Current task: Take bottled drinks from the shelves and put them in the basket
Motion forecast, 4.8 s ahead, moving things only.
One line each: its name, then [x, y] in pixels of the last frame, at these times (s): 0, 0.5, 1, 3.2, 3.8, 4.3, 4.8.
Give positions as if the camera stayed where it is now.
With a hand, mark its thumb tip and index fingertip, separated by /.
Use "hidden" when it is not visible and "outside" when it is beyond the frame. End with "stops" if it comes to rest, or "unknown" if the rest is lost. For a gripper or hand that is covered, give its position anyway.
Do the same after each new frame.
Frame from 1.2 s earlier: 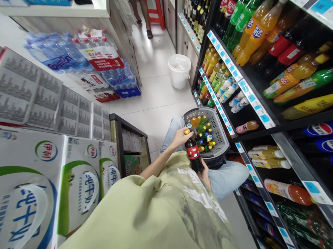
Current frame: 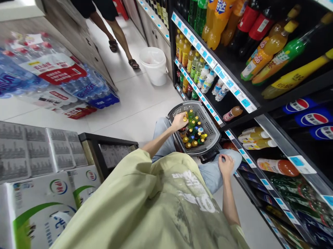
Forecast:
Pepsi bottle with blue cap: [323, 132] [323, 132] [323, 132] [323, 132] [323, 132] [329, 127] [329, 145]
left hand: [187, 120]/[186, 119] [191, 122]/[191, 120] [188, 128]/[189, 124] [183, 149]/[187, 151] [184, 145]/[187, 146] stops
right hand: [221, 156]/[220, 156] [222, 157]/[220, 157] [221, 157]/[220, 159] [227, 151]/[232, 152] [295, 145]/[307, 144] [321, 119]/outside [308, 135]/[331, 145]

